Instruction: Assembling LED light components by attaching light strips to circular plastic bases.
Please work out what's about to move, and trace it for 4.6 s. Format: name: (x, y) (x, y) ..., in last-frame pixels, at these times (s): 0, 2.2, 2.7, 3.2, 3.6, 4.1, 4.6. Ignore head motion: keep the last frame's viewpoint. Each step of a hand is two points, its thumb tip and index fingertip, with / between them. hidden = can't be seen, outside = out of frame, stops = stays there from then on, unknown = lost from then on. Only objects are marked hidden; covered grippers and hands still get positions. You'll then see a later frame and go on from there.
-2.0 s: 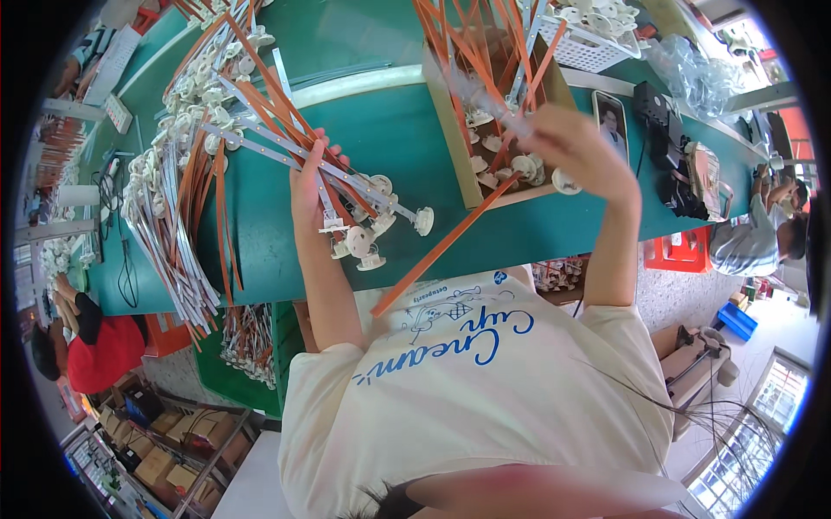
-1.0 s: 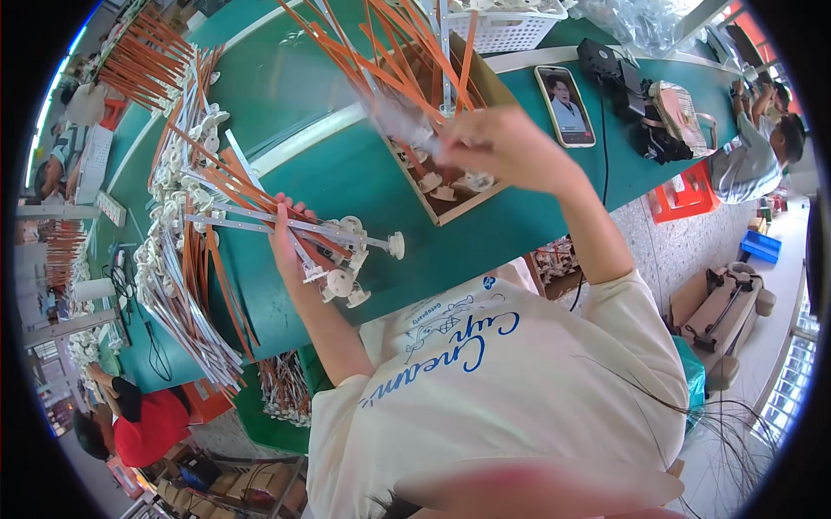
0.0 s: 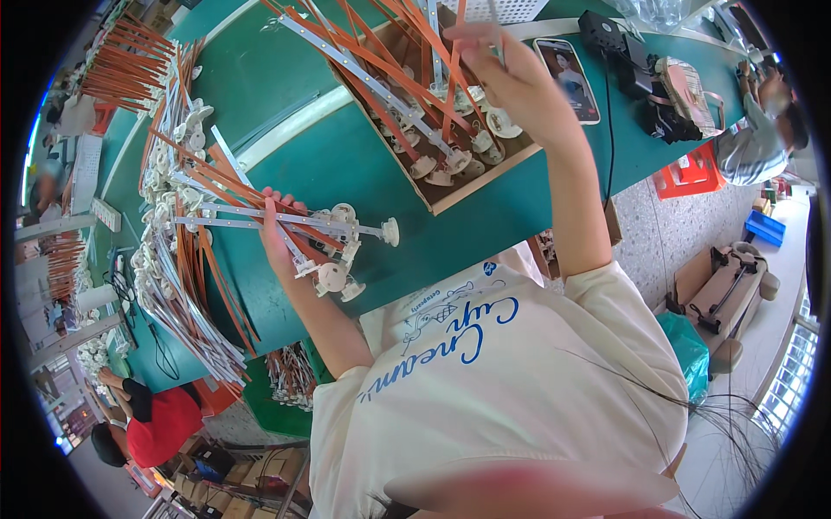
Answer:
bunch of LED strips with round white bases: (283, 218) (287, 225) (285, 222) (283, 219) (286, 213) (313, 205) (320, 269)
LED strip with round white base: hidden (256, 106) (325, 254) (340, 183) (374, 78) (370, 75) (473, 200)
left hand: (270, 198)/(269, 190) (295, 204)/(284, 193) (293, 203)/(280, 186) (278, 197)/(279, 183) (282, 196)/(289, 181) (293, 184)/(301, 173) (369, 242)/(332, 214)
right hand: (464, 56)/(448, 34) (309, 182)/(314, 168) (416, 89)/(415, 56) (329, 191)/(325, 180) (346, 99)/(327, 103) (320, 121)/(309, 123) (421, 196)/(416, 195)

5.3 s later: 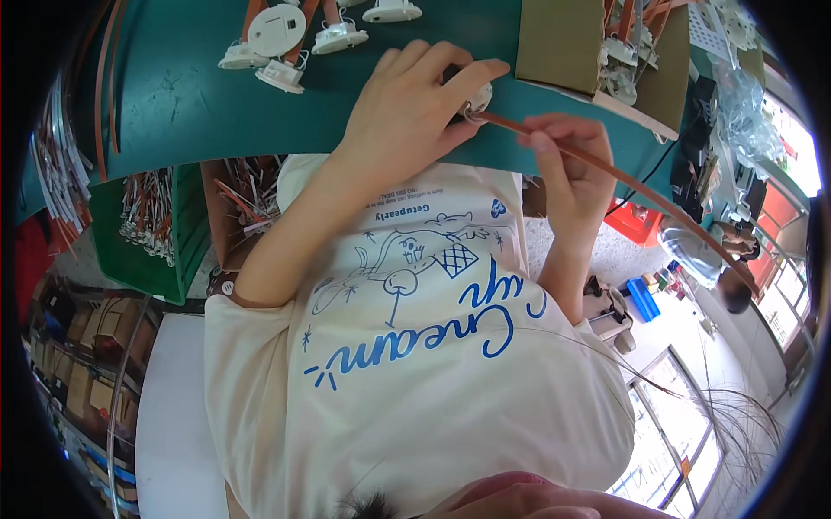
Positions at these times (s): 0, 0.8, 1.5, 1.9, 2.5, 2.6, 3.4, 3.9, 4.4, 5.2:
LED strip with round white base: (610, 169) (619, 161) (636, 146) (639, 147) (637, 147) (637, 162) (601, 164) (630, 157) (642, 151) (659, 159)
left hand: (466, 117)/(484, 83) (473, 124)/(488, 81) (480, 117)/(480, 79) (491, 125)/(494, 81) (479, 126)/(490, 93) (478, 130)/(492, 96) (476, 116)/(478, 83) stops
right hand: (540, 136)/(538, 122) (545, 116)/(537, 107) (529, 120)/(535, 105) (549, 107)/(553, 91) (549, 116)/(557, 104) (545, 119)/(553, 104) (531, 124)/(554, 100) (528, 111)/(546, 104) (518, 102)/(539, 101) (514, 96)/(528, 96)

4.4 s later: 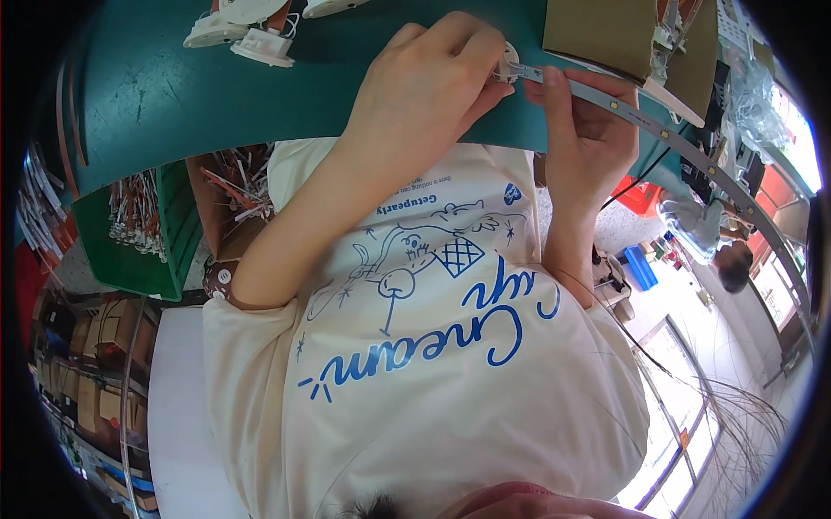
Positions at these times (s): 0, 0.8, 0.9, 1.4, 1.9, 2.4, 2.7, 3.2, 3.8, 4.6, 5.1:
LED strip with round white base: (665, 135) (681, 144) (683, 132) (689, 5) hidden hidden hidden hidden hidden hidden hidden
LED strip with round white base: hidden hidden hidden hidden hidden outside outside (694, 163) (644, 211) (669, 81) (653, 73)
LED strip with round white base: hidden hidden hidden hidden outside (671, 28) (635, 59) stops
left hand: (501, 89)/(499, 55) (497, 88)/(503, 45) (498, 90)/(502, 49) outside outside (425, 76)/(421, 17) (444, 85)/(445, 42) (457, 95)/(460, 54) (471, 111)/(488, 77) (482, 114)/(496, 81) (490, 117)/(499, 86)
right hand: (542, 75)/(563, 75) (537, 69)/(554, 69) (538, 67)/(555, 65) (706, 45)/(722, 34) outside outside (502, 27)/(505, 10) (492, 64)/(501, 51) (512, 118)/(515, 103) (539, 92)/(545, 73) (539, 87)/(542, 62)

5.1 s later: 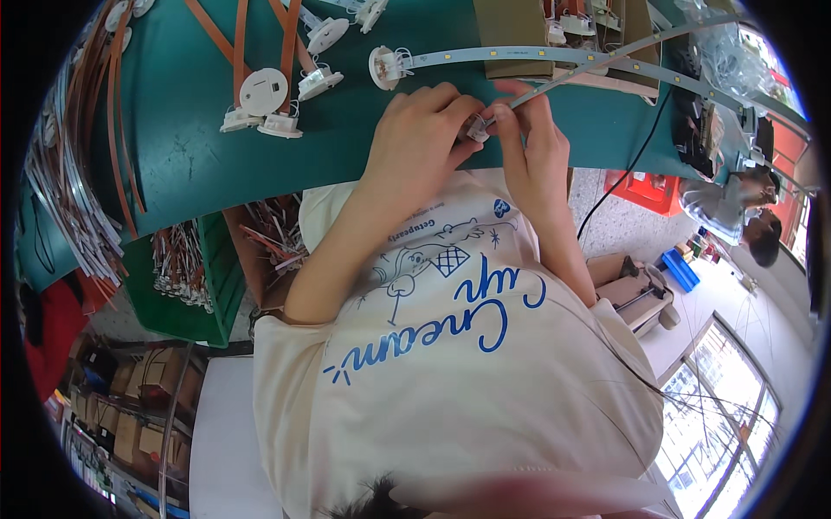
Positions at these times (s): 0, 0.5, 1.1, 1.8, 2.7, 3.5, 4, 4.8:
LED strip with round white base: (597, 62) (627, 108) (634, 154) (638, 138) (638, 173) (687, 25) hidden hidden
LED strip with round white base: (571, 56) (571, 56) (571, 56) (571, 56) (571, 56) (571, 56) (592, 55) (633, 134)
left hand: (473, 147)/(472, 118) (488, 147)/(476, 117) (488, 147)/(476, 117) (492, 148)/(483, 116) (491, 143)/(487, 116) (337, 96)/(302, 67) (408, 98)/(406, 63) (462, 148)/(462, 110)
right hand: (502, 110)/(500, 88) (514, 122)/(515, 112) (509, 130)/(520, 125) (524, 123)/(535, 118) (512, 131)/(522, 125) (679, 24)/(687, 6) (538, 147)/(523, 114) (496, 128)/(479, 108)

